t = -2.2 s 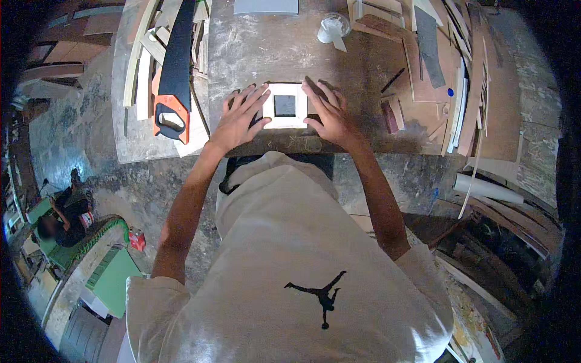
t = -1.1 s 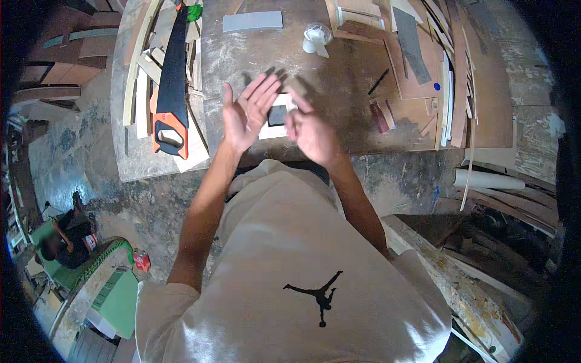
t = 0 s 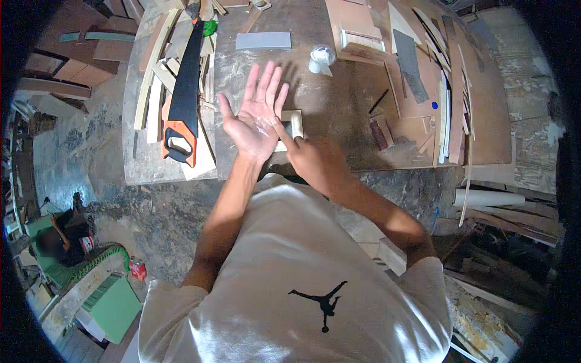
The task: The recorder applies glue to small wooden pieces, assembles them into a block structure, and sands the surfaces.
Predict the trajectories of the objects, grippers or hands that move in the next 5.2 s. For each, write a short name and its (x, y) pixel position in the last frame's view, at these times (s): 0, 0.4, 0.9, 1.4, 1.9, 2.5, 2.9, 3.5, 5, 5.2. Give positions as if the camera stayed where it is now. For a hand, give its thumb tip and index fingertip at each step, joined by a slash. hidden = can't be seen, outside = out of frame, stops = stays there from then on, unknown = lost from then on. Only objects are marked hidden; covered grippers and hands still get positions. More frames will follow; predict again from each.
left hand: (216, 92)/(261, 63) (216, 74)/(263, 55) (189, 98)/(223, 83) (160, 116)/(196, 90) (163, 135)/(142, 114) (172, 98)/(202, 64) (184, 105)/(222, 76) (138, 112)/(171, 80) (179, 129)/(208, 106) (173, 129)/(204, 103)
right hand: (294, 152)/(281, 117) (249, 149)/(254, 95) (203, 167)/(217, 106) (167, 187)/(170, 121) (166, 177)/(186, 132) (189, 183)/(196, 116) (174, 196)/(182, 116) (181, 228)/(188, 146) (195, 211)/(198, 140) (197, 224)/(195, 151)

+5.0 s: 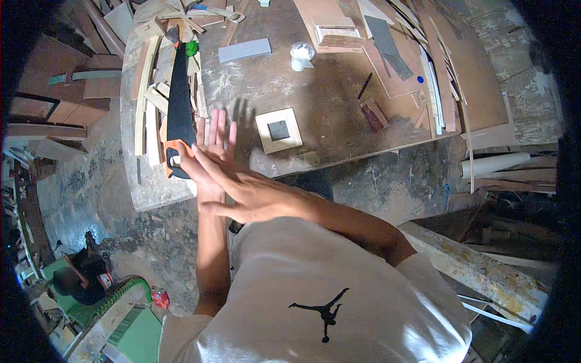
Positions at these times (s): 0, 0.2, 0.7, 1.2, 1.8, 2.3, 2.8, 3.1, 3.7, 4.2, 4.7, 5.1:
left hand: (177, 143)/(201, 119) (171, 144)/(197, 116) (171, 140)/(194, 113) (179, 144)/(200, 120) (174, 151)/(197, 128) (186, 136)/(195, 118) (229, 107)/(266, 78) (229, 108)/(252, 88) (172, 118)/(190, 99) (208, 126)/(224, 105) (212, 131)/(219, 115) (211, 132)/(222, 122)
right hand: (203, 216)/(195, 146) (206, 228)/(195, 156) (210, 224)/(192, 153) (195, 215)/(185, 149) (200, 201)/(193, 147) (243, 169)/(236, 139) (250, 181)/(225, 151) (251, 171)/(227, 151) (223, 204)/(206, 171) (228, 138)/(220, 112) (229, 151)/(215, 129) (231, 148)/(221, 124)

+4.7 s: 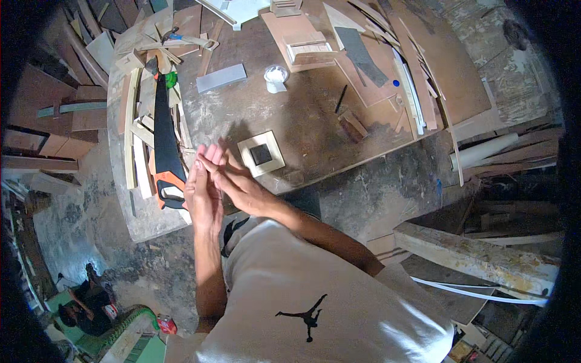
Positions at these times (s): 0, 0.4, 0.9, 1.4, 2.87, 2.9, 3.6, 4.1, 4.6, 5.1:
left hand: (197, 164)/(202, 147) (196, 164)/(205, 154) (209, 167)/(208, 166) (208, 167)/(209, 155) (176, 212)/(165, 155) (177, 204)/(169, 151) (178, 190)/(181, 140) (170, 161)/(187, 137) (155, 168)/(175, 141) (158, 183)/(170, 163)
right hand: (215, 182)/(199, 162) (216, 178)/(204, 157) (223, 179)/(216, 165) (228, 180)/(213, 159) (219, 236)/(191, 211) (219, 237)/(190, 211) (213, 221)/(192, 187) (222, 192)/(194, 170) (218, 228)/(206, 213) (286, 311)/(271, 301)

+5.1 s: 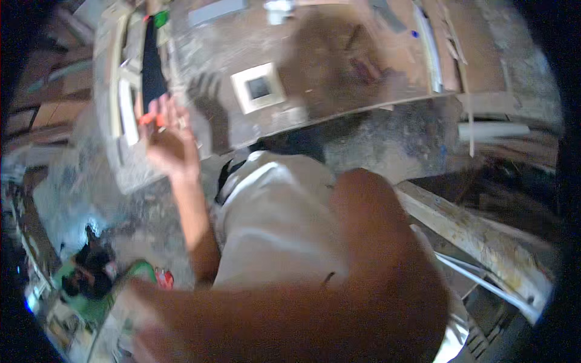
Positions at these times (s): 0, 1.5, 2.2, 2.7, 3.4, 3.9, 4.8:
left hand: (142, 116)/(159, 93) (214, 61)/(238, 49) (158, 83)/(189, 48) (143, 100)/(179, 56) (111, 110)/(138, 45) (101, 122)/(120, 56) (92, 137)/(120, 49)
right hand: (279, 284)/(259, 270) (262, 117)/(232, 100) (231, 162)/(204, 108) (195, 175)/(178, 108) (177, 158)/(161, 105) (200, 168)/(172, 144) (203, 155)/(169, 139)

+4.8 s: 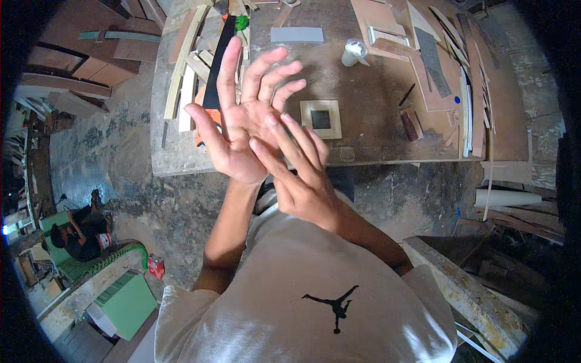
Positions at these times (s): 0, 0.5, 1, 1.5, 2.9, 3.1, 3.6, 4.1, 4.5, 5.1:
left hand: (177, 113)/(233, 43) (198, 108)/(253, 46) (236, 117)/(280, 64) (268, 120)/(320, 106) (183, 107)/(213, 57) (190, 102)/(228, 61) (200, 78)/(220, 61) (296, 120)/(290, 114) (296, 123)/(293, 118) (298, 128)/(303, 114)
right hand: (275, 168)/(252, 144) (279, 157)/(258, 124) (275, 149)/(261, 126) (288, 142)/(294, 119) (268, 202)/(245, 150) (227, 205)/(226, 125) (294, 153)/(287, 139) (324, 119)/(330, 108) (326, 122)/(332, 106) (343, 126)/(342, 114)

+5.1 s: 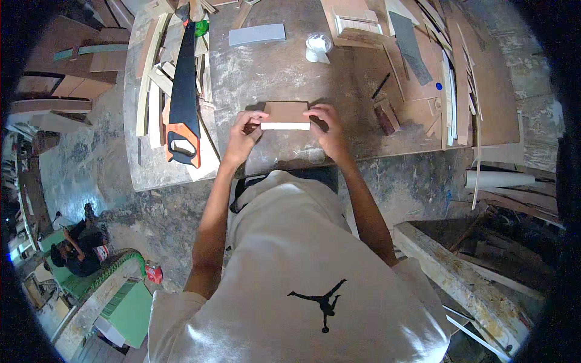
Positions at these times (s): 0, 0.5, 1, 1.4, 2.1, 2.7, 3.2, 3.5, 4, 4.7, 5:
sanding block with reddish sandpaper: (387, 117) (387, 117) (387, 117) (387, 117) (387, 117) (339, 109) (296, 106) (290, 117) (298, 96) (289, 102) (315, 98)
left hand: (263, 133)/(266, 118) (259, 133)/(263, 126) (285, 138)/(281, 114) (286, 138)/(282, 114) (286, 137)/(282, 113) (277, 135)/(277, 119) (277, 138)/(274, 124) unknown
right hand: (309, 126)/(307, 114) (320, 129)/(320, 124) (296, 128)/(298, 111) (300, 123)/(302, 107) (331, 106)/(336, 100) (337, 117)/(342, 99) (293, 118)/(294, 101) (290, 124)/(290, 106) (289, 102)/(293, 89) (291, 107)/(294, 93) (306, 105)/(310, 93)

